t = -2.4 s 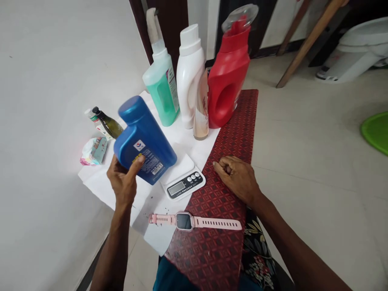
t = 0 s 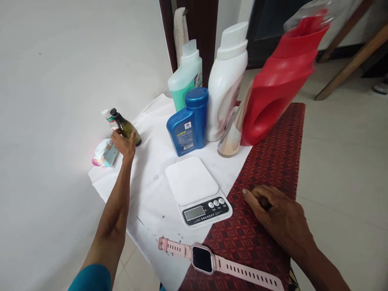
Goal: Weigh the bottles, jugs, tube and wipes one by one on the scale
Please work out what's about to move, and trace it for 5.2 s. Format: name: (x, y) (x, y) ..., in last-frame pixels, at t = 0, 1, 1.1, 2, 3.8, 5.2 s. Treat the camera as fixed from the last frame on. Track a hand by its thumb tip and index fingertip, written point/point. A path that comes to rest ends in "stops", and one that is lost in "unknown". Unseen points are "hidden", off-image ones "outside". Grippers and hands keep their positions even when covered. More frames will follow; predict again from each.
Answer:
dark green pump bottle: (127, 129) (179, 157) (184, 160) (157, 145) (165, 107) (165, 107)
clear bottle with white cap and green label: (112, 121) (112, 121) (112, 121) (112, 121) (122, 133) (228, 163)
left hand: (133, 132)/(120, 129) (193, 173)/(173, 156) (196, 174)/(177, 156) (168, 156)/(154, 148) (132, 137)/(113, 133) (244, 178)/(216, 150)
right hand: (245, 190)/(261, 208) (248, 191)/(262, 208) (247, 191)/(261, 207) (247, 188)/(262, 207) (245, 188)/(260, 205) (263, 186)/(265, 200)

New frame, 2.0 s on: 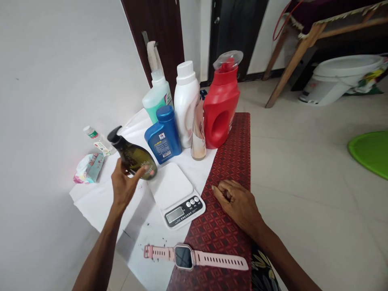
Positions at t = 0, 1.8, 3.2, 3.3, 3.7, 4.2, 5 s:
dark green pump bottle: (135, 157) (143, 124) stops
clear bottle with white cap and green label: (99, 141) (105, 148) (183, 165) (211, 166) (220, 143) stops
pack of wet wipes: (89, 168) (89, 168) (89, 168) (89, 168) (89, 168) (89, 168) (99, 186)
left hand: (147, 166)/(134, 160) (116, 151)/(97, 149) (200, 175)/(181, 156) (226, 177)/(204, 156) (233, 151)/(213, 140) (143, 166)/(125, 155) (98, 191)/(91, 191)
right hand: (213, 186)/(226, 200) (213, 186)/(224, 198) (223, 182)/(227, 194) (230, 180)/(226, 186) (214, 186)/(225, 163) (209, 190)/(222, 164) (206, 189)/(223, 162)

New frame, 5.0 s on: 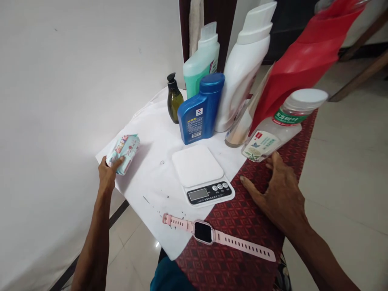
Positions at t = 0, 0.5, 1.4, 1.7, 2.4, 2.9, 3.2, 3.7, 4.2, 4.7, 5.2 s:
blue plastic bottle: (201, 112) (201, 112) (201, 112) (201, 112) (201, 112) (201, 112) (201, 112) (201, 112) (195, 104) (195, 134) (197, 134)
pack of wet wipes: (124, 153) (198, 156) (195, 158) (195, 158) (155, 131) (137, 152) (125, 144) (135, 141) stops
left hand: (123, 157)/(116, 156) (195, 171)/(180, 151) (146, 161)/(144, 160) (196, 172)/(171, 141) (152, 137)/(138, 133) (136, 158)/(122, 153) (128, 144)/(112, 145) (180, 133)/(161, 117) (196, 118)/(184, 114) (195, 156)/(182, 146) (197, 165)/(175, 141)
right hand: (240, 175)/(270, 149) (244, 174)/(272, 148) (249, 173)/(262, 155) (249, 173)/(262, 155) (250, 173)/(260, 157) (246, 174)/(258, 157) (247, 174)/(257, 158) (250, 173)/(256, 159) stops

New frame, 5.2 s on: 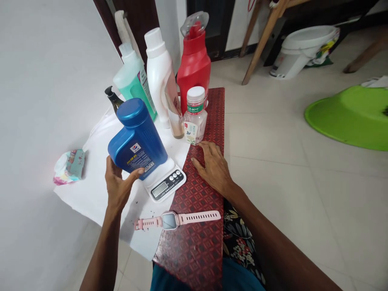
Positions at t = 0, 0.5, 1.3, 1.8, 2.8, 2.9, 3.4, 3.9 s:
blue plastic bottle: (138, 141) (137, 142) (70, 166) (61, 157) stops
dark green pump bottle: (115, 100) (115, 100) (115, 100) (115, 100) (122, 112) (119, 119) (134, 150) (140, 148)
left hand: (144, 167)/(124, 152) (146, 158)/(125, 147) (73, 168)/(60, 176) (63, 160)/(50, 166) (130, 116)/(121, 114) (127, 121)/(117, 119) (152, 153)/(138, 147) (150, 162)/(128, 138)

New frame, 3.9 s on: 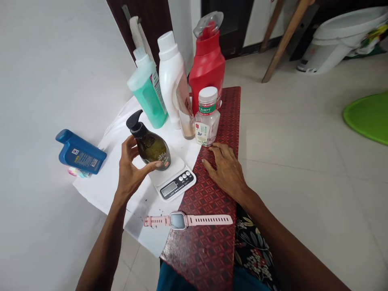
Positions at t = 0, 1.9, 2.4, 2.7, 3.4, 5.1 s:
dark green pump bottle: (151, 145) (92, 125) stops
translucent jug of green liquid: (148, 91) (148, 91) (147, 87) (141, 98) (100, 129) (126, 133)
left hand: (160, 161)/(139, 137) (125, 112)/(109, 114) (148, 96)/(144, 99) (132, 96)/(130, 107) (93, 140)/(89, 152) (115, 149)/(116, 158)

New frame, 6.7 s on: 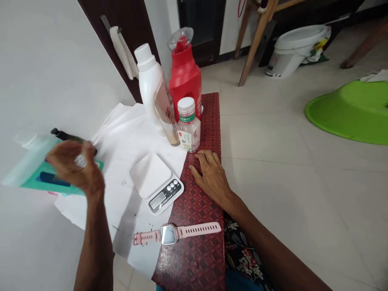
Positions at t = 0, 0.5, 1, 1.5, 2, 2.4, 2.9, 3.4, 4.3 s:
beige conditioner tube: (167, 115) (162, 113) (113, 144) (115, 158) (116, 154) (82, 153) (84, 138) (79, 135) (79, 135)
clear bottle with white cap and green label: (188, 126) (188, 126) (188, 126) (188, 126) (188, 126) (188, 126) (188, 126) (188, 126) (108, 136)
left hand: (90, 145)/(68, 148) (162, 107)/(158, 120) (105, 139)/(100, 151) (120, 157)/(116, 165) (145, 172)/(131, 165) (114, 160)/(109, 159) (101, 145)/(93, 146) (123, 138)/(98, 136) (120, 137)/(109, 139)

